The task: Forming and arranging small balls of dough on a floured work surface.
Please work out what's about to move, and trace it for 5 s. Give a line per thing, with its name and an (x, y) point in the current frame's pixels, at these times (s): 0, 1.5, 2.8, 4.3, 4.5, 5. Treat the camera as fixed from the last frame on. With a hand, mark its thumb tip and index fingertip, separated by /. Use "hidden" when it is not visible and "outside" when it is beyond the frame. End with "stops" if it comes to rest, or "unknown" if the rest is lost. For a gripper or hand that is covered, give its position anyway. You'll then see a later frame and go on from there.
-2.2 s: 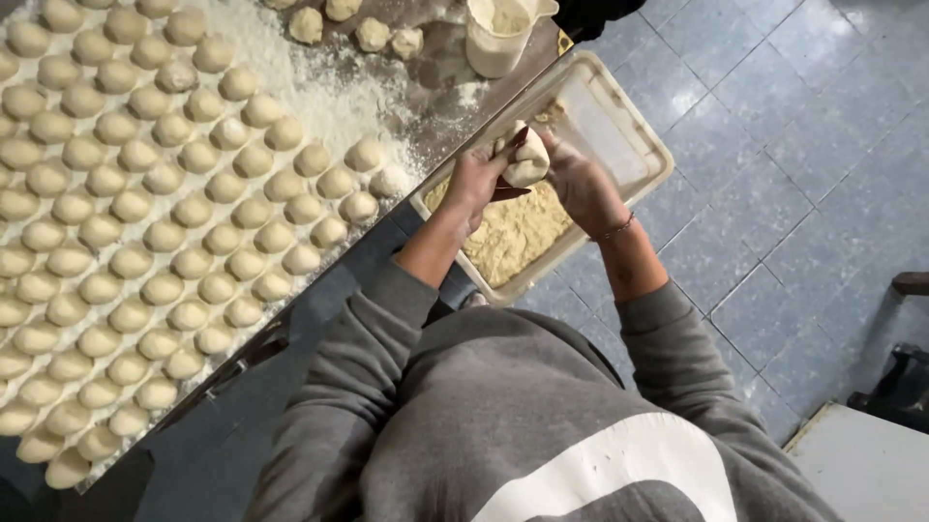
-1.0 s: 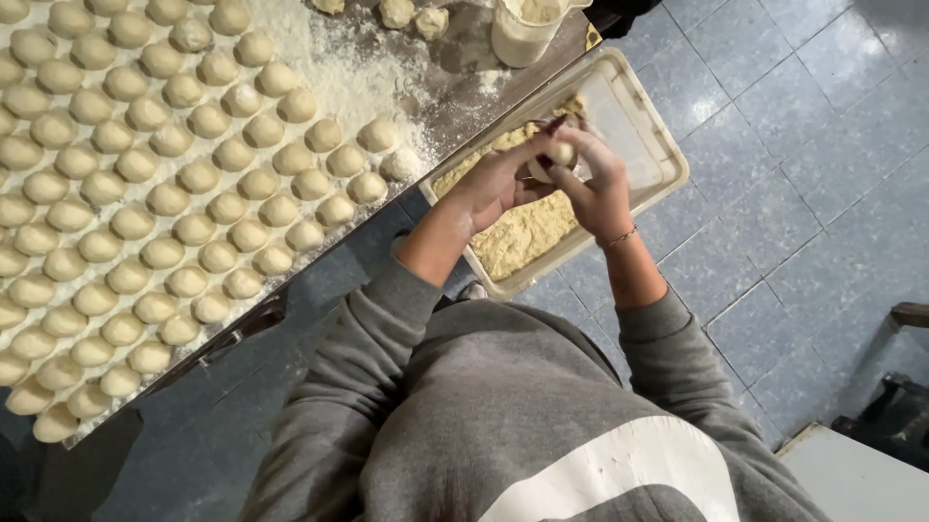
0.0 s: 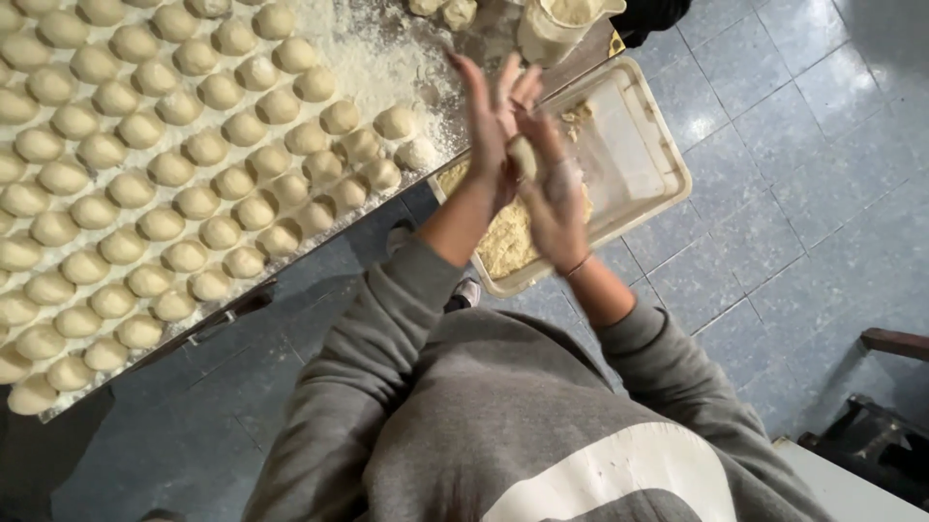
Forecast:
dough ball: (521, 158) (455, 195) (421, 137) (394, 107) stops
dough ball: (459, 13) (459, 13) (459, 13) (524, 163) (545, 166) (562, 176)
left hand: (479, 72)/(517, 73) (387, 169)/(458, 161) (308, 193)/(334, 184) (516, 144)/(524, 153) (535, 156)/(542, 160) (545, 168)/(550, 174)
right hand: (530, 165)/(554, 107) (443, 192)/(435, 160) (429, 166)/(430, 118) (532, 178)/(527, 157) (545, 186)/(550, 164) (559, 193)/(569, 163)

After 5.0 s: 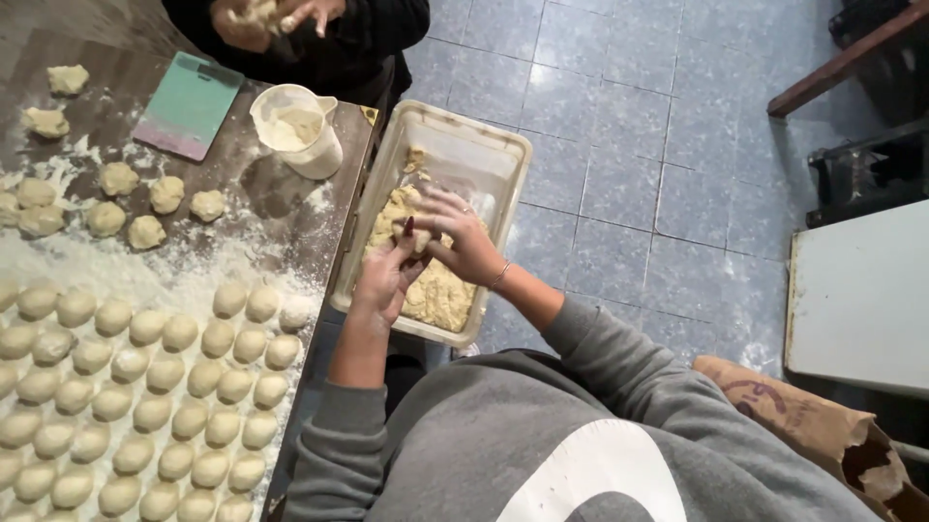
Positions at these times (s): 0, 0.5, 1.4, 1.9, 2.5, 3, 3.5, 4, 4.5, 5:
dough ball: (415, 236) (422, 235) (444, 242) (418, 258) (378, 308) (373, 353) (353, 349) (268, 319) (283, 308) (283, 308)
dough ball: (208, 204) (208, 204) (208, 204) (208, 204) (208, 204) (208, 204) (208, 204) (208, 204) (262, 212) (317, 320)
left hand: (404, 236)/(416, 232) (418, 234)/(426, 228) (419, 238)/(435, 238) (312, 232)/(366, 182) (275, 372)/(317, 254) (294, 353)/(313, 284) (294, 396)/(315, 314) (239, 450)/(231, 437) (272, 411)/(272, 388) (347, 295)/(360, 287)
right hand: (426, 247)/(411, 224) (435, 255)/(423, 220) (443, 262)/(420, 230) (404, 263)/(388, 232) (362, 330)/(341, 289) (351, 362)/(326, 345) (346, 370)/(317, 352) (291, 311)/(270, 302) (292, 203)/(276, 192) (347, 319)/(306, 293)

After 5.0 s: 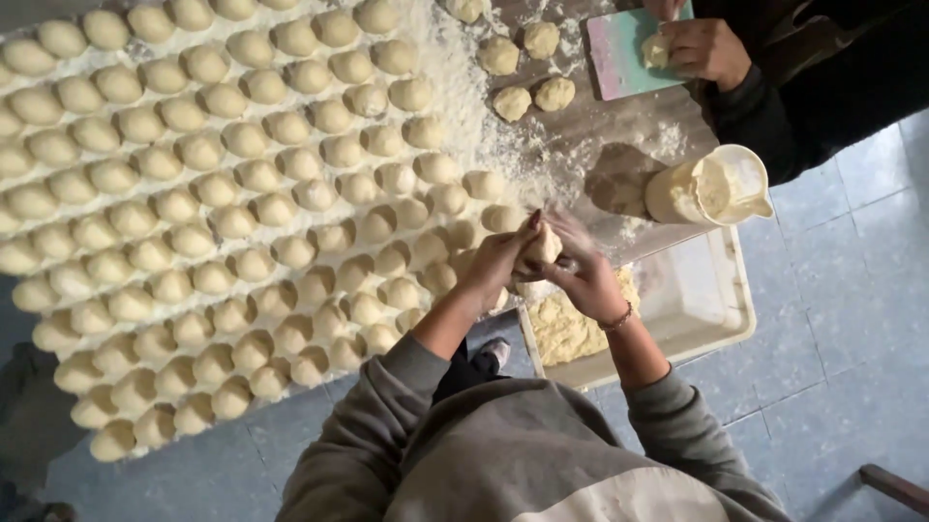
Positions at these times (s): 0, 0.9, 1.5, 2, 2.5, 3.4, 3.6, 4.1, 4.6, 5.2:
dough ball: (541, 244) (693, 358) (695, 382) (708, 381) (640, 375) (490, 276) (490, 246) (490, 159) (501, 143) (501, 143)
dough ball: (511, 103) (511, 103) (511, 103) (511, 103) (511, 103) (511, 103) (511, 103) (511, 103) (511, 103) (533, 99)
left hand: (530, 235)/(539, 241) (681, 314)/(676, 323) (681, 338)/(675, 336) (644, 304)/(605, 258) (585, 304)/(587, 242) (402, 222)/(470, 198) (436, 234)/(489, 209) (406, 220)/(406, 191) (408, 226)/(422, 215) (422, 244)/(434, 238)
right hand: (544, 265)/(554, 216) (705, 350)/(681, 306) (695, 381)/(671, 335) (672, 356)/(697, 323) (629, 350)/(622, 322) (490, 276)/(491, 254) (505, 251)/(493, 216) (515, 179)/(509, 153) (515, 207)/(533, 179) (528, 113)/(551, 82)

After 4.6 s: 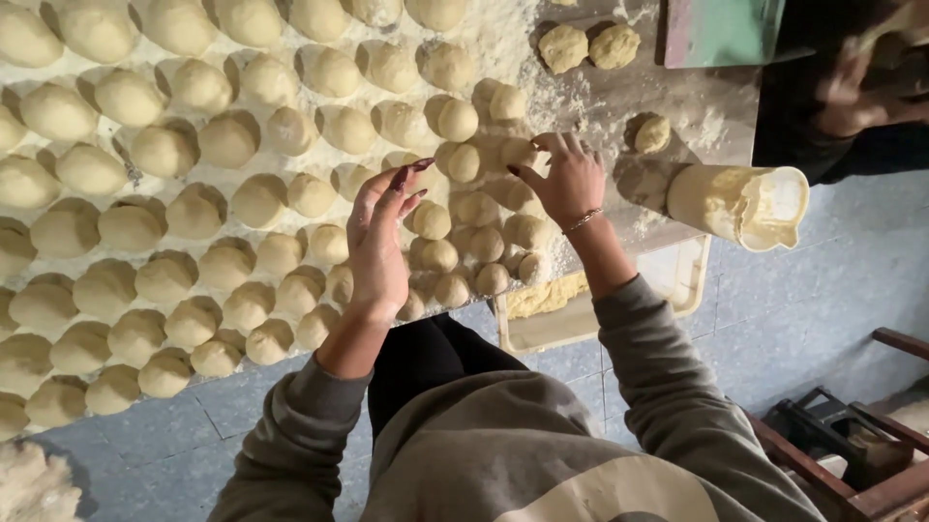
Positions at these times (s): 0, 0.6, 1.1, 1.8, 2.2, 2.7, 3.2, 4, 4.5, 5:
dough ball: (562, 48) (562, 39) (567, 186) (657, 311) (679, 345) (679, 373) (716, 417) (601, 373) (560, 324) (532, 215)
left hand: (393, 185)/(410, 169) (403, 203)/(416, 194) (541, 163)/(550, 173) (622, 267)/(626, 274) (645, 303)/(649, 309) (643, 330)/(639, 326) (620, 261)/(632, 221) (537, 290)/(547, 233) (443, 240)/(525, 212) (368, 204)/(422, 171)
right hand: (511, 169)/(537, 139) (548, 54)/(585, 20) (553, 202)/(589, 154) (632, 293)/(641, 289) (641, 340)/(661, 316) (632, 357)/(661, 324) (666, 379)/(722, 356) (591, 373)/(582, 343) (553, 317)/(542, 270) (503, 210)/(525, 176)

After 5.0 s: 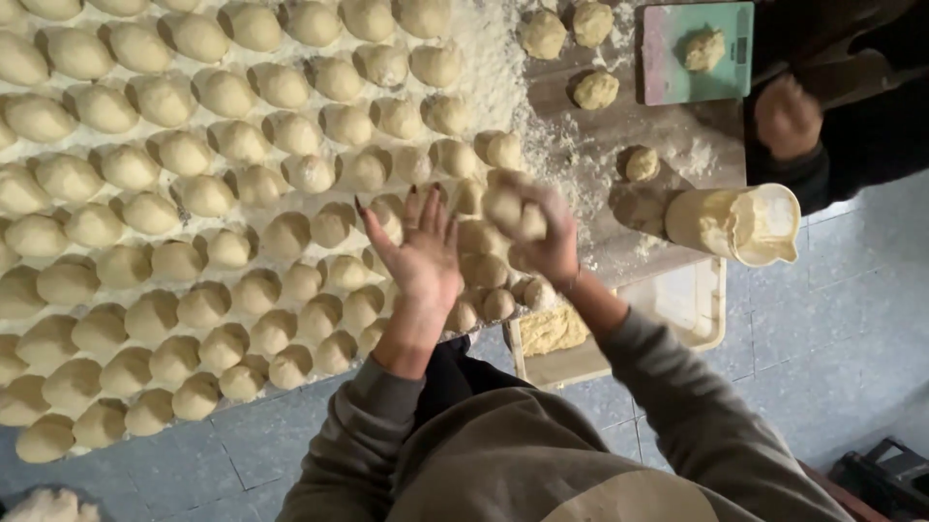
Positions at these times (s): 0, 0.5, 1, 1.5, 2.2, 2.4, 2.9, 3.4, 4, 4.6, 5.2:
dough ball: (517, 215) (430, 52) stops
dough ball: (595, 90) (595, 90) (513, 217) (552, 282) (582, 305) (581, 295) (581, 316) (590, 325) (561, 337) (421, 230) (409, 152)
left hand: (368, 215)/(420, 187) (356, 227)/(405, 208) (493, 203)/(509, 210) (551, 257)/(557, 270) (584, 285)/(601, 292) (567, 280)/(576, 270) (568, 298)/(571, 290) (580, 322)/(584, 296) (453, 267)/(542, 190) (287, 182)/(382, 106) (290, 118)/(373, 90)
right hand: (494, 217)/(511, 182) (523, 111)/(548, 82) (514, 233)/(539, 178) (577, 299)/(579, 250) (585, 330)/(600, 316) (602, 329)/(631, 286) (585, 344)/(629, 309) (599, 386)/(648, 324) (555, 334)/(563, 306) (403, 258)/(401, 212) (404, 160)/(399, 108)

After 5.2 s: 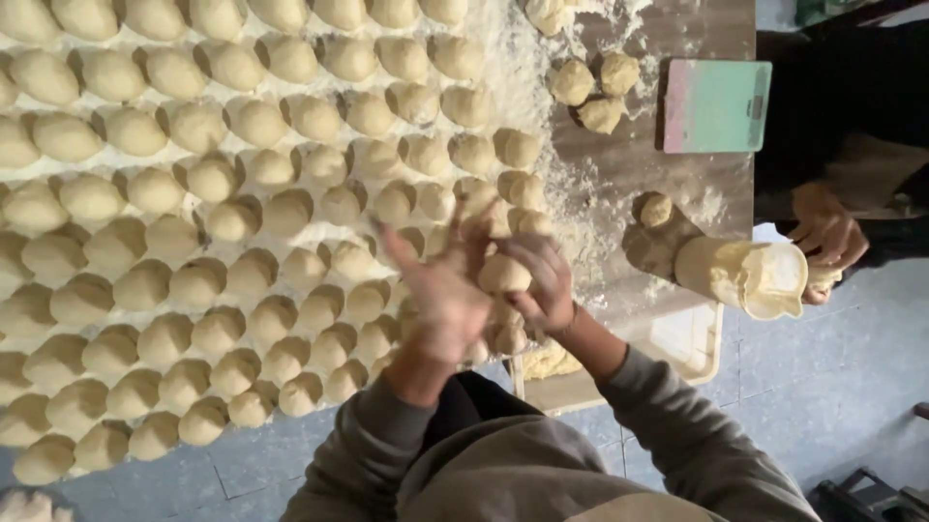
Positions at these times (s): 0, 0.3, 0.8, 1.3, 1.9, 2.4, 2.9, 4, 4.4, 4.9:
dough ball: (504, 274) (529, 117) (495, 120) stops
dough ball: (570, 81) (570, 81) (579, 86) (541, 268) (592, 339) (617, 366) (639, 369) (631, 372) (606, 398) (637, 406)
left hand: (393, 238)/(471, 210) (348, 226)/(380, 167) (404, 232)/(420, 203) (526, 254)/(540, 250) (597, 346)/(606, 346) (625, 388)/(625, 375) (646, 396)/(645, 385) (625, 393)/(627, 370) (632, 381)/(626, 343) (574, 411)/(620, 356)
right hand: (497, 279)/(501, 236) (520, 147)/(535, 106) (567, 90)/(585, 68) (550, 289)/(570, 237) (609, 376)/(609, 358) (626, 419)/(631, 382) (635, 409)/(641, 384) (625, 421)/(638, 390) (610, 458)/(621, 427) (630, 452)/(629, 399)

